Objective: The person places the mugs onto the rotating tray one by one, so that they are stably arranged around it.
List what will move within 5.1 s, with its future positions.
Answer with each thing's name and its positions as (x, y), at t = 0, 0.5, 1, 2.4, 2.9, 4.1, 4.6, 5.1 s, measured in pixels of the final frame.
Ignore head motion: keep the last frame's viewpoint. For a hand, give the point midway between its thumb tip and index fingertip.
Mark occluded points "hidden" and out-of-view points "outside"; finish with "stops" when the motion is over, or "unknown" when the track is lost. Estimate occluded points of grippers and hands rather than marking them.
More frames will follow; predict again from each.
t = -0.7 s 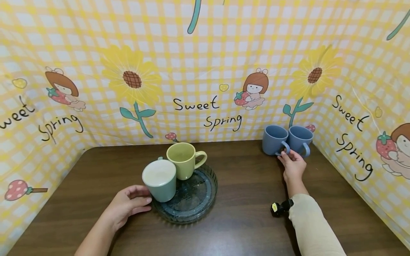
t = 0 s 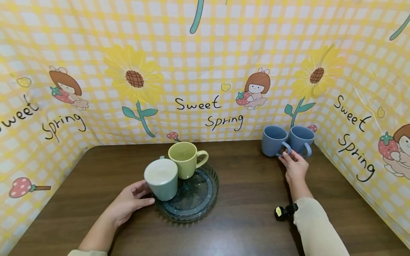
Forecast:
blue mug: (274, 141) (272, 141) (271, 143) (261, 147) (256, 149) (244, 153) (239, 155) (232, 156)
right hand: (276, 150) (275, 150) (276, 152) (268, 157) (264, 158) (254, 162) (249, 164) (244, 165)

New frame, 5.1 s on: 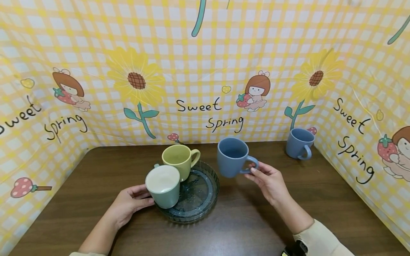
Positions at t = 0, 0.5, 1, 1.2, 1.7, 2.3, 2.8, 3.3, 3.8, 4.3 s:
blue mug: (233, 157) (227, 159) (220, 161) (217, 162) (211, 162) (205, 165) (203, 166) (202, 167) stops
mint mug with white interior: (163, 186) (163, 186) (164, 186) (164, 187) (165, 188) (165, 189) (165, 190) (166, 191) (167, 191) (169, 193)
right hand: (244, 166) (239, 167) (232, 167) (230, 168) (224, 168) (217, 170) (216, 172) (213, 173) (210, 177) (209, 173)

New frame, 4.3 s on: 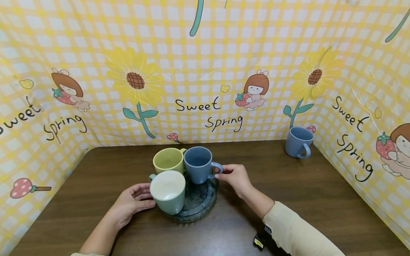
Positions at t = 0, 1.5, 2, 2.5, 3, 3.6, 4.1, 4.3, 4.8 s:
right hand: (209, 172) (218, 168) (224, 169) (234, 167) (242, 164) (253, 162) (258, 162) (261, 162) (271, 158)

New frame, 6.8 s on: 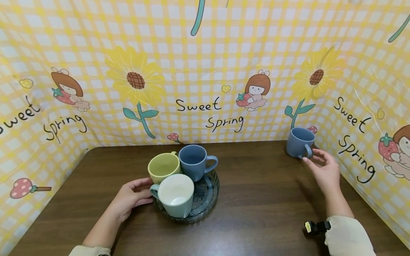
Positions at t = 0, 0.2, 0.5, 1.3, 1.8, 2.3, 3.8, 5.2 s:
blue mug: (300, 143) (300, 143) (300, 143) (301, 143) (301, 142) (301, 144) (297, 144) (286, 146)
right hand: (300, 153) (301, 153) (301, 152) (297, 152) (297, 152) (299, 153) (297, 154) (290, 157)

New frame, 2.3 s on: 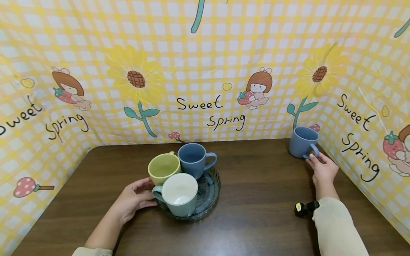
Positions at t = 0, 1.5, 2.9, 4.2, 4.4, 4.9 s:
blue mug: (304, 142) (299, 143) (288, 144) (273, 147) (269, 147) (263, 149)
yellow-green mug: (164, 169) (164, 170) (163, 172) (163, 176) (163, 176) (163, 179)
mint mug with white interior: (180, 195) (182, 195) (183, 195) (188, 194) (189, 194) (192, 193)
right hand: (301, 152) (299, 153) (292, 155) (280, 159) (277, 160) (271, 162)

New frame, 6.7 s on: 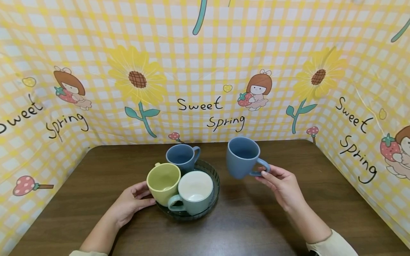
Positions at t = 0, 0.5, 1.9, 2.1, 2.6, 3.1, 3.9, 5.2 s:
blue mug: (243, 158) (236, 159) (215, 160) (212, 158) (204, 158) stops
yellow-green mug: (164, 183) (165, 185) (167, 187) stops
left hand: (151, 190) (151, 191) (148, 191) (147, 192) (149, 189) (150, 191) (148, 189) (136, 182)
right hand: (253, 169) (248, 169) (227, 169) (222, 168) (213, 170) (211, 177) (215, 178) (238, 171)

